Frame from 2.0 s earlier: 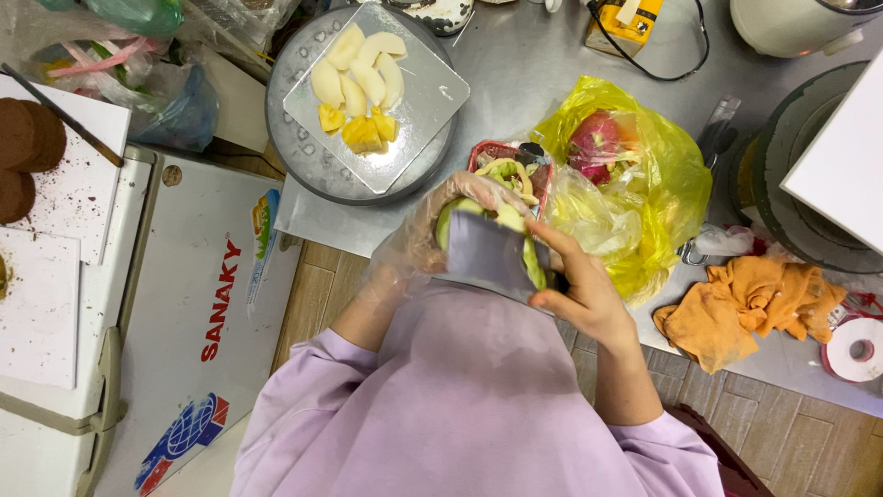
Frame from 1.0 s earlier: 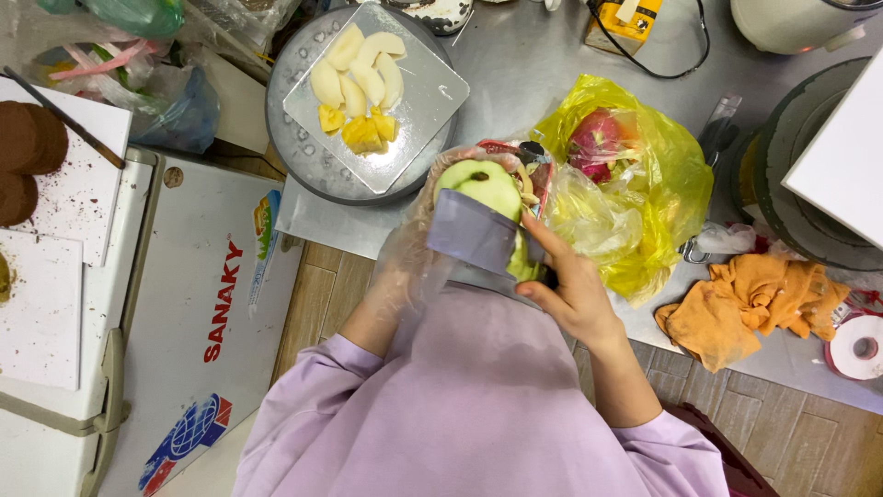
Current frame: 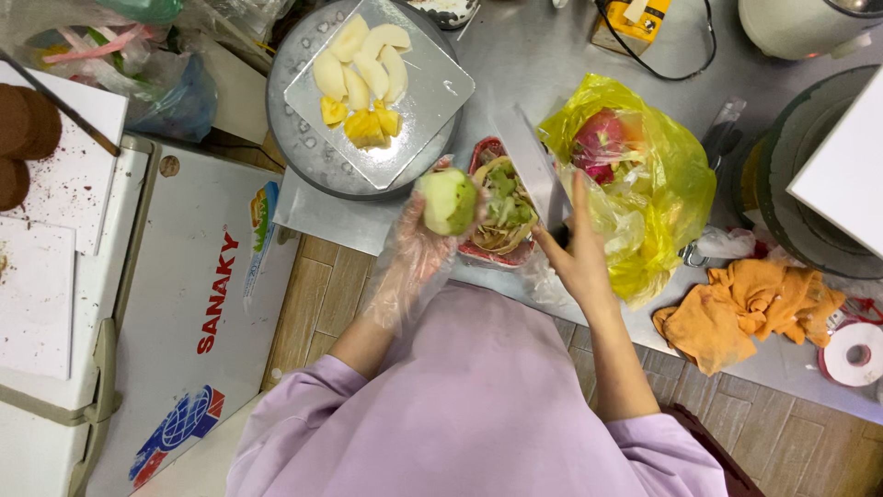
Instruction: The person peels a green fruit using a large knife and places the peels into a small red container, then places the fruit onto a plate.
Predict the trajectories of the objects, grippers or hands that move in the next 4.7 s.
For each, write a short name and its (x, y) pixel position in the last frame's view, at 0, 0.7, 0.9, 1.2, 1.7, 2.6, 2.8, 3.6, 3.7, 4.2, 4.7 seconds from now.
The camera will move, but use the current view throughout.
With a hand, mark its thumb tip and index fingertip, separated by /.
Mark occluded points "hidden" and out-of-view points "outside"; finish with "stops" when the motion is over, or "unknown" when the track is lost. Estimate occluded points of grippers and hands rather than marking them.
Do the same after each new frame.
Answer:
green fruit: (447, 202) (483, 204) (474, 222) (483, 219) (500, 184) (495, 228) (492, 229) (503, 203) (496, 202) (471, 226) (462, 247)
large knife with black handle: (531, 166) (460, 223) (470, 269) (474, 255) (474, 221) (482, 268) (471, 268) (473, 237) (476, 247) (495, 238) (489, 245)
left hand: (420, 198)/(449, 165) (468, 204)/(480, 169) (468, 227)/(481, 185) (469, 209)/(498, 190) (478, 178)/(498, 156) (490, 246)/(523, 201) (487, 245)/(529, 209) (493, 242)/(505, 171) (492, 247)/(501, 173) (488, 272)/(480, 190) (479, 289)/(483, 210)
right hand: (535, 230)/(583, 170) (499, 279)/(519, 222) (512, 307)/(520, 222) (517, 305)/(526, 244) (506, 271)/(550, 194) (526, 305)/(544, 216) (519, 302)/(529, 233) (521, 281)/(534, 220) (526, 287)/(544, 213) (517, 294)/(527, 217) (527, 297)/(519, 231)

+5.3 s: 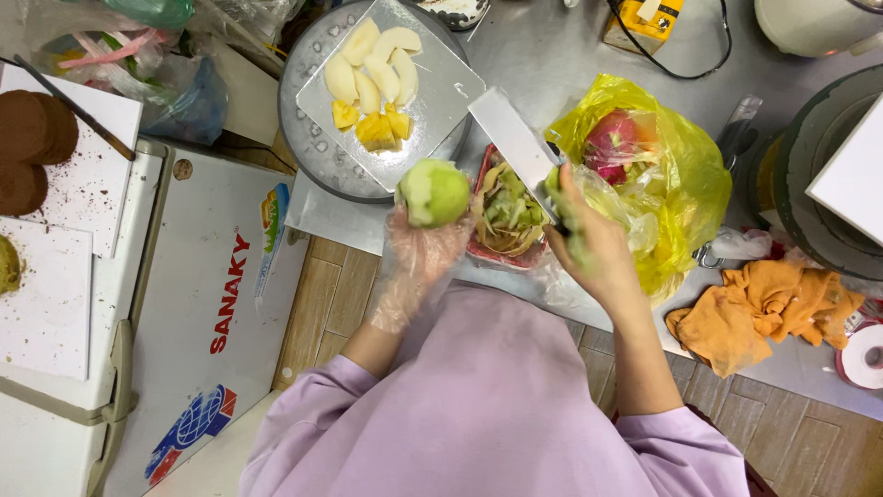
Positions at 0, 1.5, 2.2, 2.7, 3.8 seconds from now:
green fruit: (433, 193) (498, 223) (491, 219) (485, 224) (478, 241)
large knife with black handle: (517, 152) (470, 261) (469, 267) (465, 268) (474, 272)
left hand: (400, 210)/(444, 168) (484, 201)/(516, 196) (506, 256)/(504, 186) (495, 252)/(497, 194) (481, 292)/(493, 231)
right hand: (547, 231)/(552, 176) (526, 292)/(535, 232) (518, 300)/(532, 224) (516, 302)/(532, 220) (524, 302)/(515, 237)

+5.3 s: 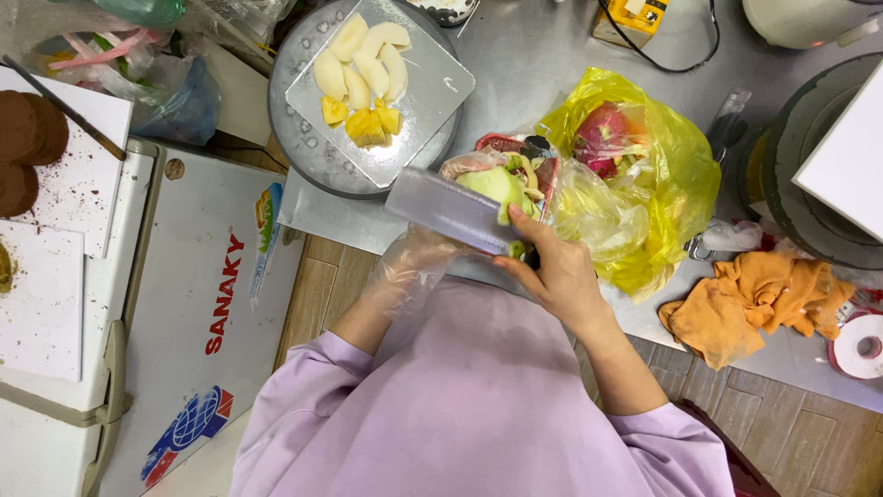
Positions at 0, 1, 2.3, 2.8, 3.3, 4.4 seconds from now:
green fruit: (490, 193) (474, 244) (497, 197) (507, 204) (496, 262) (504, 253)
large knife with black handle: (457, 214) (492, 220) (468, 238) (464, 231) (504, 237) (530, 211)
left hand: (494, 246)/(481, 167) (480, 286)/(498, 217) (501, 241)/(511, 167) (508, 239)/(517, 175) (504, 248)/(520, 195) (487, 299)/(537, 215)
right hand: (495, 262)/(515, 205) (524, 288)/(538, 201) (501, 287)/(542, 202) (505, 280)/(536, 229) (537, 297)/(559, 227) (556, 278)/(549, 218)

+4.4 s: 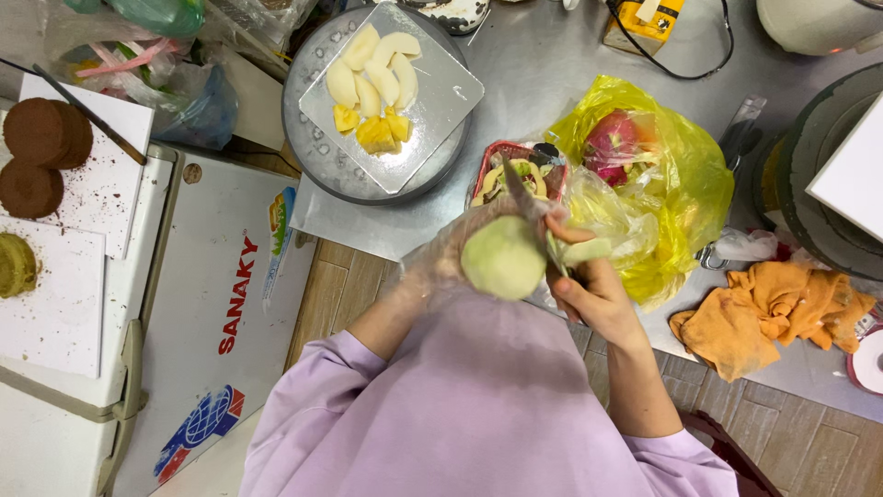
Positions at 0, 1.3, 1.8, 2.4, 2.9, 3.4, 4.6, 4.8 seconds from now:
green fruit: (502, 257) (511, 186) (514, 188) (514, 199) (512, 216) (482, 239) (450, 203) (452, 204)
large knife with black handle: (530, 215) (470, 215) (484, 201) (494, 218) (502, 239) (495, 222) (534, 148) (546, 141)
left hand: (485, 302)/(536, 219) (507, 232)/(504, 211) (528, 247)/(496, 169) (497, 258)/(501, 171) (503, 281)/(507, 197) (465, 270)/(484, 180) (417, 221)/(456, 169) (419, 225)/(459, 173)
right hand: (555, 282)/(549, 223) (511, 266)/(543, 189) (514, 259)/(545, 218) (526, 273)/(545, 218) (534, 290)/(555, 211) (533, 280)/(541, 215) (547, 217)/(545, 163) (550, 206)/(544, 164)

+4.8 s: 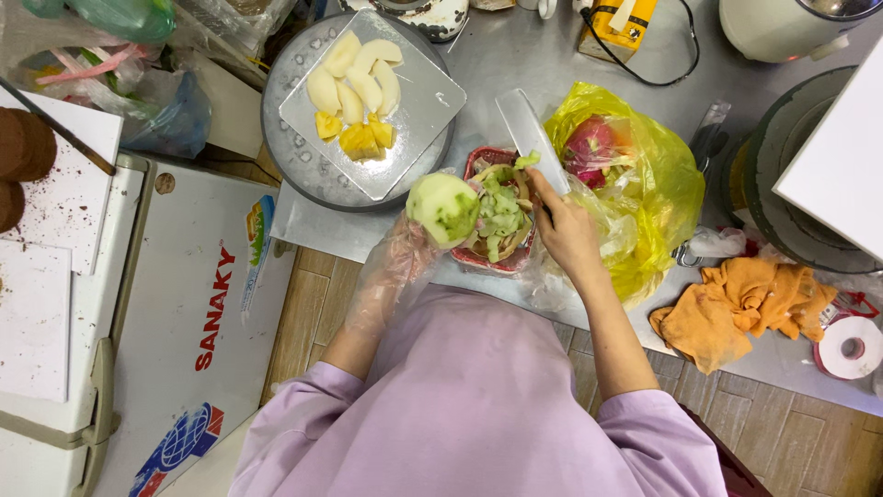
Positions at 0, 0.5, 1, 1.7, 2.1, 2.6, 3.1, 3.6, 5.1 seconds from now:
green fruit: (443, 207) (449, 211) (457, 208) (463, 216) (462, 214) (485, 200) (493, 202) (495, 216) (438, 207)
large knife with black handle: (533, 144) (537, 143) (532, 147) (538, 156) (522, 168) (463, 238) (467, 231) (484, 241) (527, 155)
left hand: (411, 229)/(449, 176) (429, 230)/(452, 184) (436, 224)/(466, 178) (447, 229)/(462, 184) (443, 224)/(464, 189) (466, 260)/(465, 227) (446, 260)/(460, 220) (470, 273)/(486, 191) (410, 226)/(444, 158)
right hand: (538, 208)/(531, 167) (541, 211)/(536, 166) (539, 223)/(544, 198) (541, 224)/(554, 172) (529, 237)/(553, 184) (494, 283)/(524, 210) (506, 281)/(530, 220) (520, 298)/(538, 218) (532, 233)/(523, 192)

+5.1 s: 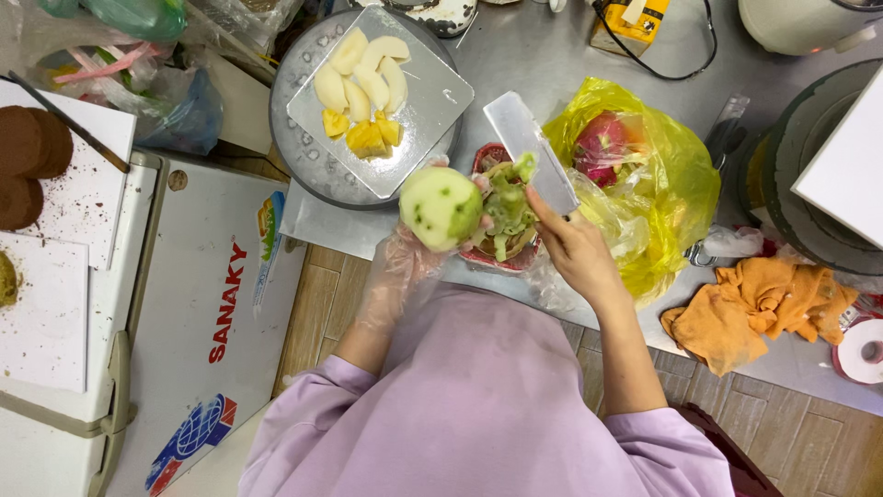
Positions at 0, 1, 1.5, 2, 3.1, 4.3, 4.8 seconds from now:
green fruit: (440, 207) (491, 239) (499, 232) (489, 205) (505, 220) (493, 193) (494, 205)
large knife with black handle: (531, 153) (537, 167) (529, 182) (479, 233) (485, 230) (478, 232) (470, 235)
left hand: (412, 227)/(446, 158) (483, 261)/(513, 208) (489, 249)/(512, 197) (487, 241)/(502, 193) (494, 255)/(509, 188) (452, 217)/(483, 183) (457, 222)/(500, 174)
right hand: (537, 232)/(528, 190) (546, 237)/(567, 179) (547, 243)/(579, 181) (503, 279)/(528, 212) (520, 282)/(543, 221) (502, 279)/(542, 204) (507, 281)/(522, 221)

